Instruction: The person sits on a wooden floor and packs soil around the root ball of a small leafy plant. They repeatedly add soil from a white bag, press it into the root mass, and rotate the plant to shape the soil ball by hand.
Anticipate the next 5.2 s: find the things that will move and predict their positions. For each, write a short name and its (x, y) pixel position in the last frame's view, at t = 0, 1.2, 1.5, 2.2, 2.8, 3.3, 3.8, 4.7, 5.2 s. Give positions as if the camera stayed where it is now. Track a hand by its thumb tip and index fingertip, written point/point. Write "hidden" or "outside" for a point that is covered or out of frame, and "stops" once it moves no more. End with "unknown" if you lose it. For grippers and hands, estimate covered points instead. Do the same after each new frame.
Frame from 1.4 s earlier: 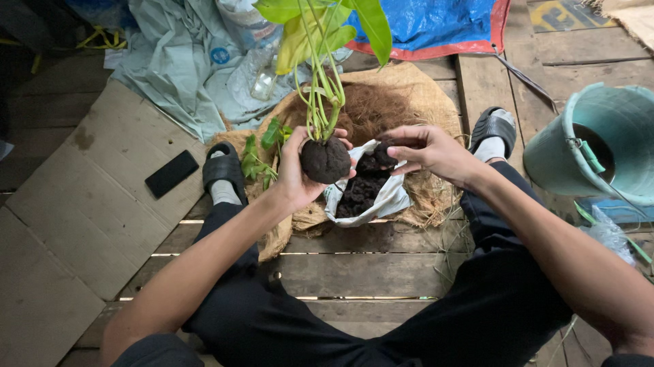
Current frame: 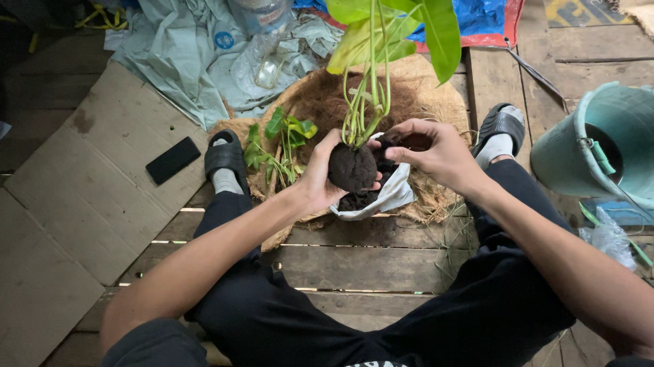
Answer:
leafy plant with soil root ball: (353, 157) (352, 157) (352, 152) (355, 152) (354, 153) (350, 147) (349, 147) (353, 123) (391, 86)
dark clump of soil: (386, 153) (387, 152) (387, 152) (389, 146) (390, 145) (397, 130) (398, 141) (407, 115) (477, 86)
left hand: (339, 128)/(376, 146) (344, 129)/(376, 148) (338, 121)/(374, 139) (342, 123)/(380, 139) (342, 123)/(379, 139) (337, 118)/(370, 132) (336, 117)/(368, 132) (336, 97)/(366, 105) (364, 65)/(394, 65)
right hand: (390, 155)/(389, 141) (416, 132)/(412, 120) (440, 126)/(447, 113) (397, 132)/(380, 141) (397, 143)/(385, 138) (406, 134)/(395, 123) (406, 131)/(394, 131) (426, 113)/(410, 103) (495, 97)/(483, 71)

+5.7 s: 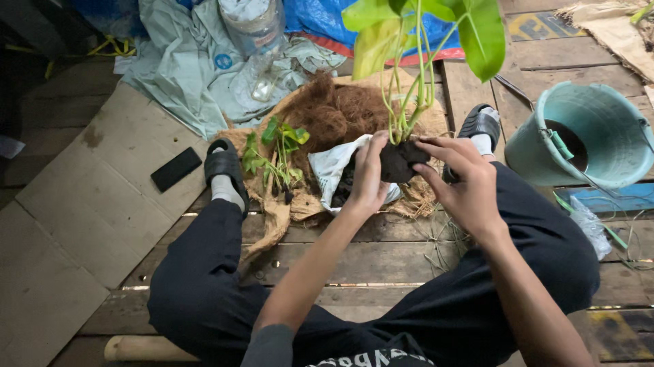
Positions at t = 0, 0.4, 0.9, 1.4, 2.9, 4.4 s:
leafy plant with soil root ball: (399, 153) (404, 164) (412, 173) (418, 167) (394, 145) (407, 133)
left hand: (380, 138)/(393, 133) (384, 146)/(400, 147) (397, 157)/(412, 153) (399, 165)/(415, 148) (389, 151)/(389, 132) (410, 140)/(404, 113)
right hand: (418, 168)/(422, 142) (423, 183)/(423, 159) (429, 190)/(433, 165) (434, 182)/(441, 156) (417, 165)/(417, 129) (427, 161)/(432, 130)

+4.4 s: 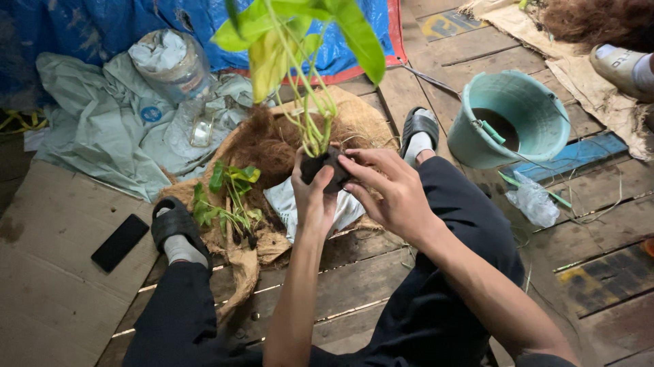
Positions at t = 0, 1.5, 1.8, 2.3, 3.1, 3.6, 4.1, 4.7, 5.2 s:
leafy plant with soil root ball: (323, 162) (312, 175) (311, 177) (303, 185) (298, 180) (302, 180) (303, 180) (310, 180) (314, 180)
left hand: (328, 168)/(318, 141) (323, 187)/(312, 157) (323, 189)/(312, 160) (311, 192)/(303, 164) (308, 181)/(297, 162) (310, 184)/(301, 161) (310, 186)/(301, 161) (329, 201)/(307, 157) (332, 195)/(313, 159)
right hand: (348, 186)/(343, 158) (329, 189)/(329, 154) (330, 187)/(330, 153) (326, 189)/(324, 149) (319, 187)/(313, 166) (322, 193)/(313, 171) (326, 200)/(321, 172) (333, 201)/(329, 169) (344, 191)/(335, 167)

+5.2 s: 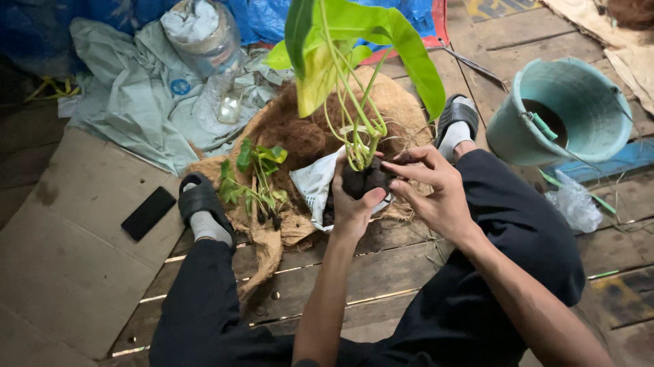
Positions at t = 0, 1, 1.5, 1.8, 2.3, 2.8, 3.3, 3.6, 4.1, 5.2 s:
left hand: (383, 191)/(362, 150) (374, 189)/(358, 156) (372, 193)/(360, 156) (373, 197)/(360, 160) (382, 194)/(367, 160) (391, 194)/(378, 160) (394, 192)/(376, 160) (382, 191)/(372, 160) (370, 185)/(360, 156) (340, 173)/(338, 149)
right hand: (393, 187)/(388, 162) (384, 192)/(382, 172) (384, 195)/(382, 171) (386, 199)/(382, 174) (385, 187)/(375, 147) (389, 178)/(377, 144) (391, 181)/(380, 147) (391, 178)/(386, 140) (398, 167)/(390, 143) (382, 181)/(383, 162)

